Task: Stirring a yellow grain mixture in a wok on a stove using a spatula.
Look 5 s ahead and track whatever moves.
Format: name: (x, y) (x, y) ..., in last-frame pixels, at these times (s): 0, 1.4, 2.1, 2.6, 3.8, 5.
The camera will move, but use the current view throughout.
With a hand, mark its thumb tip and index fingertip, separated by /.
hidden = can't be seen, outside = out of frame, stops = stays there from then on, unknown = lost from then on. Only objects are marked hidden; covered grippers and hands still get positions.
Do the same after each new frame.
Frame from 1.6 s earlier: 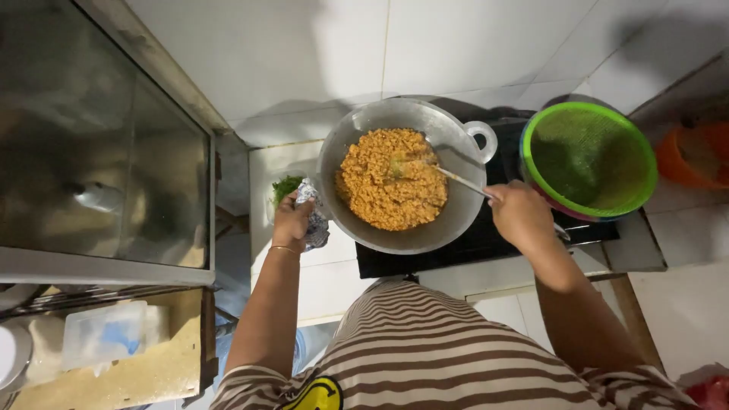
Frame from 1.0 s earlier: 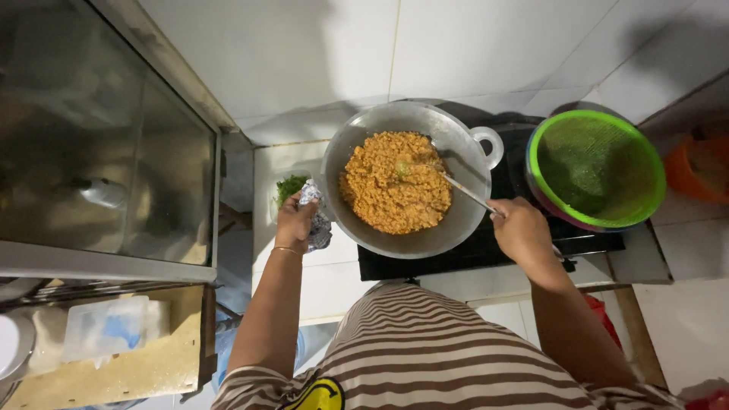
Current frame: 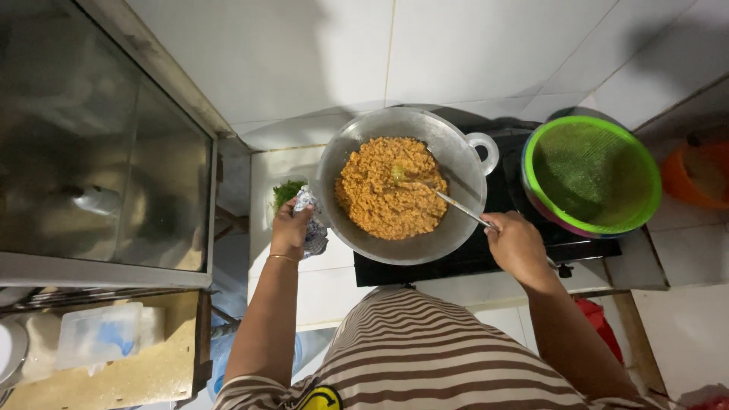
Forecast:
long-handled metal spatula: (462, 208) (478, 121) (432, 139) (482, 137) (468, 112) (441, 132)
right hand: (489, 228)/(482, 217) (496, 126)/(499, 134) (445, 129)/(439, 137) (517, 139)/(490, 130) (495, 105)/(476, 104) (453, 113)/(455, 119)

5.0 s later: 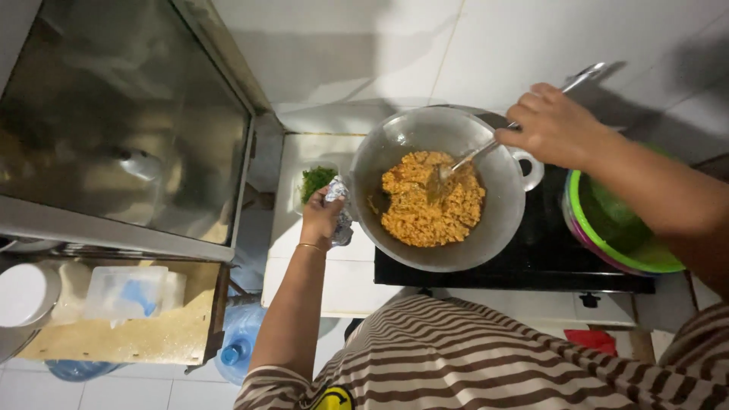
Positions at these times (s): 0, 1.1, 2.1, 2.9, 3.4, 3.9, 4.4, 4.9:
long-handled metal spatula: (490, 147) (480, 198) (545, 196) (480, 201) (503, 204) (550, 204) (482, 212) (470, 205)
right hand: (507, 129)/(507, 135) (497, 208)/(494, 212) (572, 194)/(568, 199) (498, 210)/(490, 219) (524, 212)/(518, 210) (583, 198)/(565, 207) (499, 220)/(503, 234) (490, 215)/(486, 212)

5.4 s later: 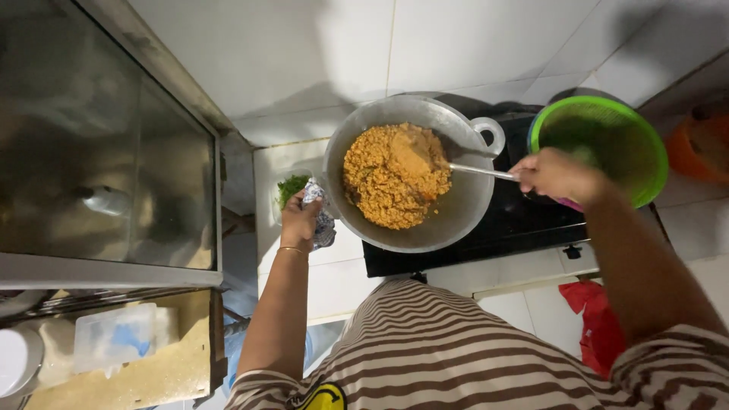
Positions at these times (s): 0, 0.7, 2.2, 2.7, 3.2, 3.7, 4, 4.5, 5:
long-handled metal spatula: (487, 172) (448, 193) (487, 191) (422, 195) (462, 191) (490, 211) (438, 212) (430, 192) (472, 201)
right hand: (517, 175)/(513, 174) (462, 195)/(468, 205) (511, 180)/(517, 195) (441, 199)/(437, 199) (481, 198)/(481, 197) (507, 204)/(507, 211) (450, 218)/(461, 230) (451, 202)/(450, 201) (504, 207)/(502, 206)

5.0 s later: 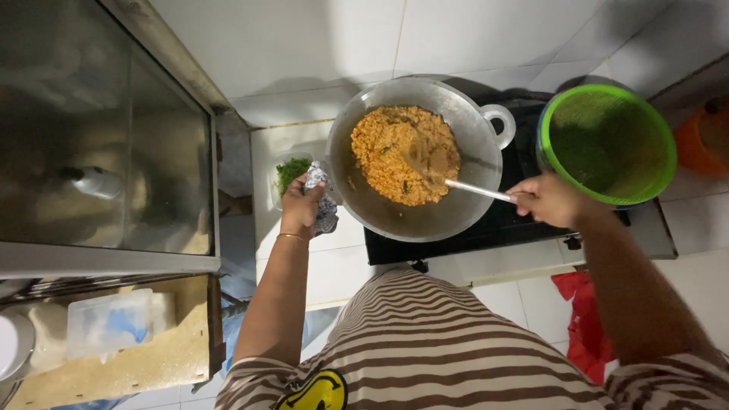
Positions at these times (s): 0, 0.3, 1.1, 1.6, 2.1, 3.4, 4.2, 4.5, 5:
long-handled metal spatula: (481, 191) (499, 198) (431, 180) (473, 171) (489, 197) (441, 222) (479, 178) (505, 163) (463, 159)
right hand: (514, 199)/(511, 198) (525, 193)/(517, 205) (454, 191)/(450, 191) (504, 187)/(500, 183) (507, 191)/(515, 205) (463, 228)/(469, 236) (512, 183)/(509, 187) (519, 149)/(527, 159) (480, 163)/(479, 173)

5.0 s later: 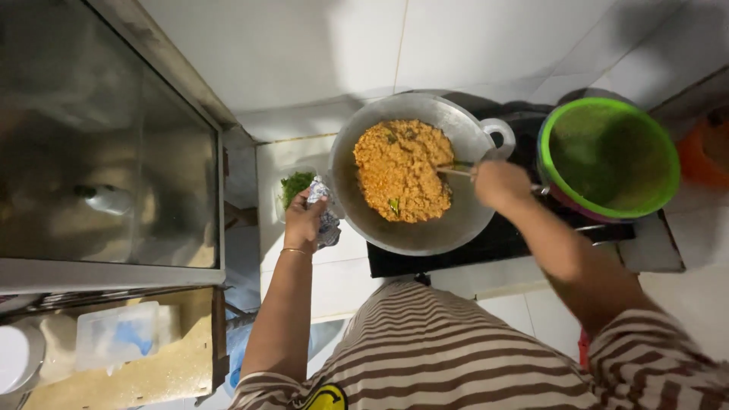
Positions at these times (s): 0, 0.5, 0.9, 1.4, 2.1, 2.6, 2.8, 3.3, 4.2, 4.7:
long-handled metal spatula: (465, 173) (474, 173) (505, 151) (469, 150) (496, 160) (474, 129) (450, 130) (488, 154) (406, 106) (466, 123)
right hand: (481, 177)/(481, 187) (490, 179)/(489, 181) (525, 157)/(530, 165) (494, 146)/(495, 160) (524, 164)/(527, 169) (501, 129)/(502, 145) (469, 128)/(468, 135) (506, 154)/(504, 154) (412, 88)/(415, 97) (484, 107)/(480, 114)

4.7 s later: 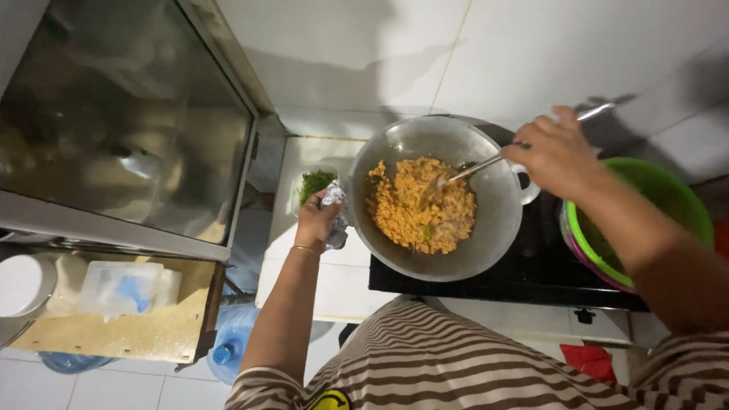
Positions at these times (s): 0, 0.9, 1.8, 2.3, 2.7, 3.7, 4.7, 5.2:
long-handled metal spatula: (492, 161) (407, 139) (527, 170) (486, 208) (486, 211) (512, 189) (516, 203) (507, 217)
right hand: (514, 149)/(508, 155) (424, 126)/(413, 131) (547, 162)/(551, 178) (510, 214)/(508, 227) (501, 217)/(495, 215) (538, 190)/(535, 205) (548, 209)/(552, 217) (530, 211)/(535, 221)

